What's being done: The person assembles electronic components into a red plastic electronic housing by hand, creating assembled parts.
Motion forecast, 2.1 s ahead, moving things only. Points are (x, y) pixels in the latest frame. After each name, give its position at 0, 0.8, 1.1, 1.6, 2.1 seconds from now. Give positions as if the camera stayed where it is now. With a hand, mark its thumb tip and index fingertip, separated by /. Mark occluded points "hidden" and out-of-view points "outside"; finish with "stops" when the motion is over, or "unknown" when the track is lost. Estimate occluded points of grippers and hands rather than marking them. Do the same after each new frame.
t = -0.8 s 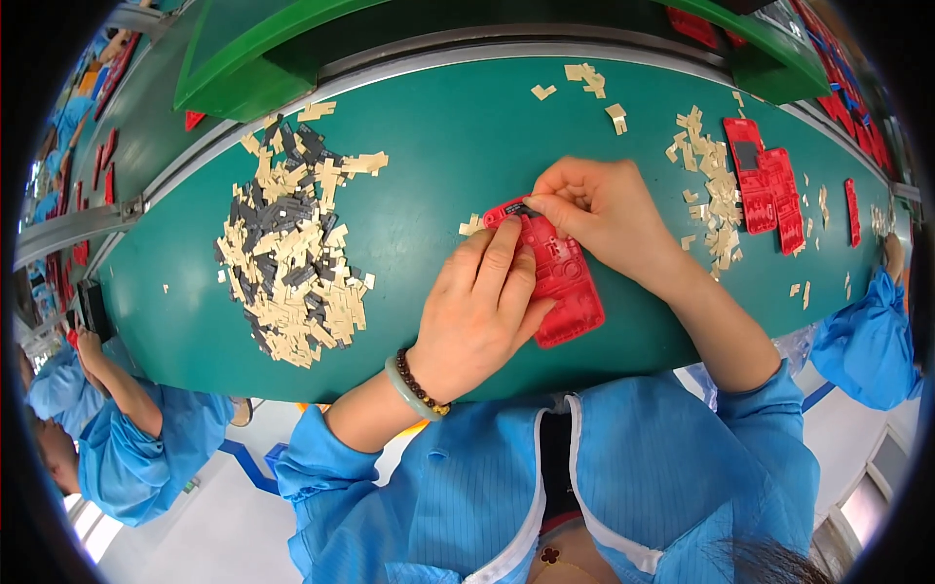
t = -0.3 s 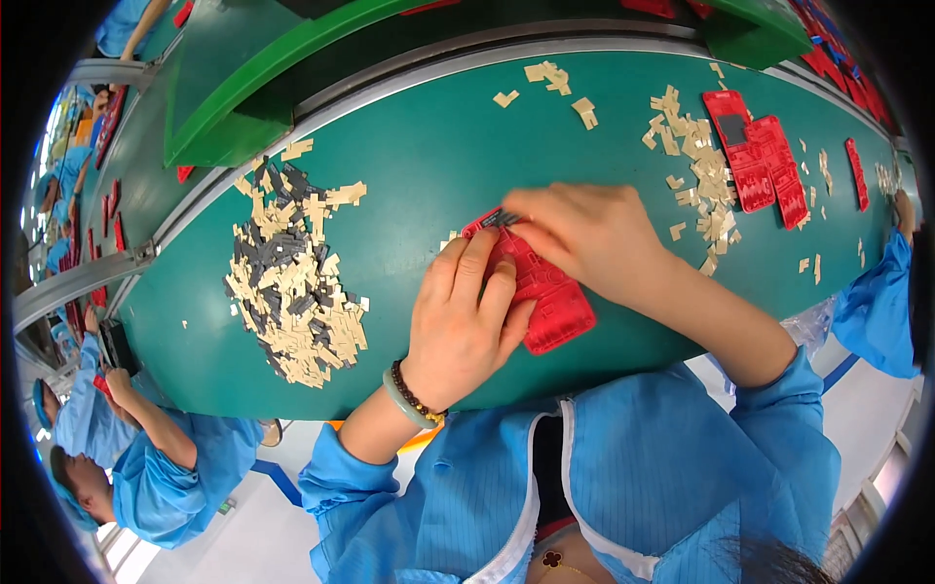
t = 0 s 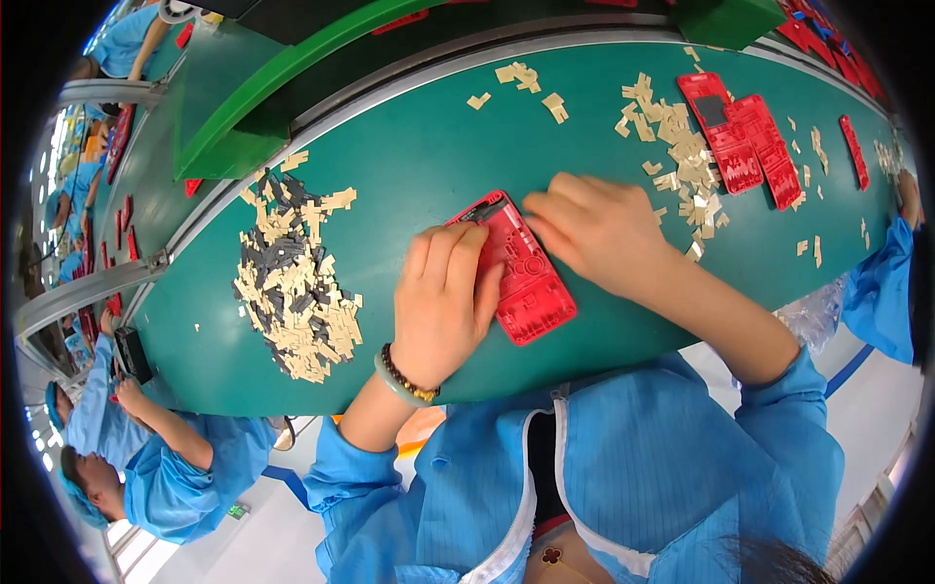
small black adhesive strip: (481, 212) (489, 211) (496, 210) (492, 210) (505, 209)
left hand: (495, 271)/(485, 232) (510, 269)/(506, 221) (513, 274)/(508, 224) (515, 274)/(509, 223) (503, 244)/(498, 197)
right hand: (536, 236)/(534, 212) (510, 204)/(502, 187) (524, 214)/(511, 194) (539, 233)/(531, 204) (555, 343)/(540, 306)

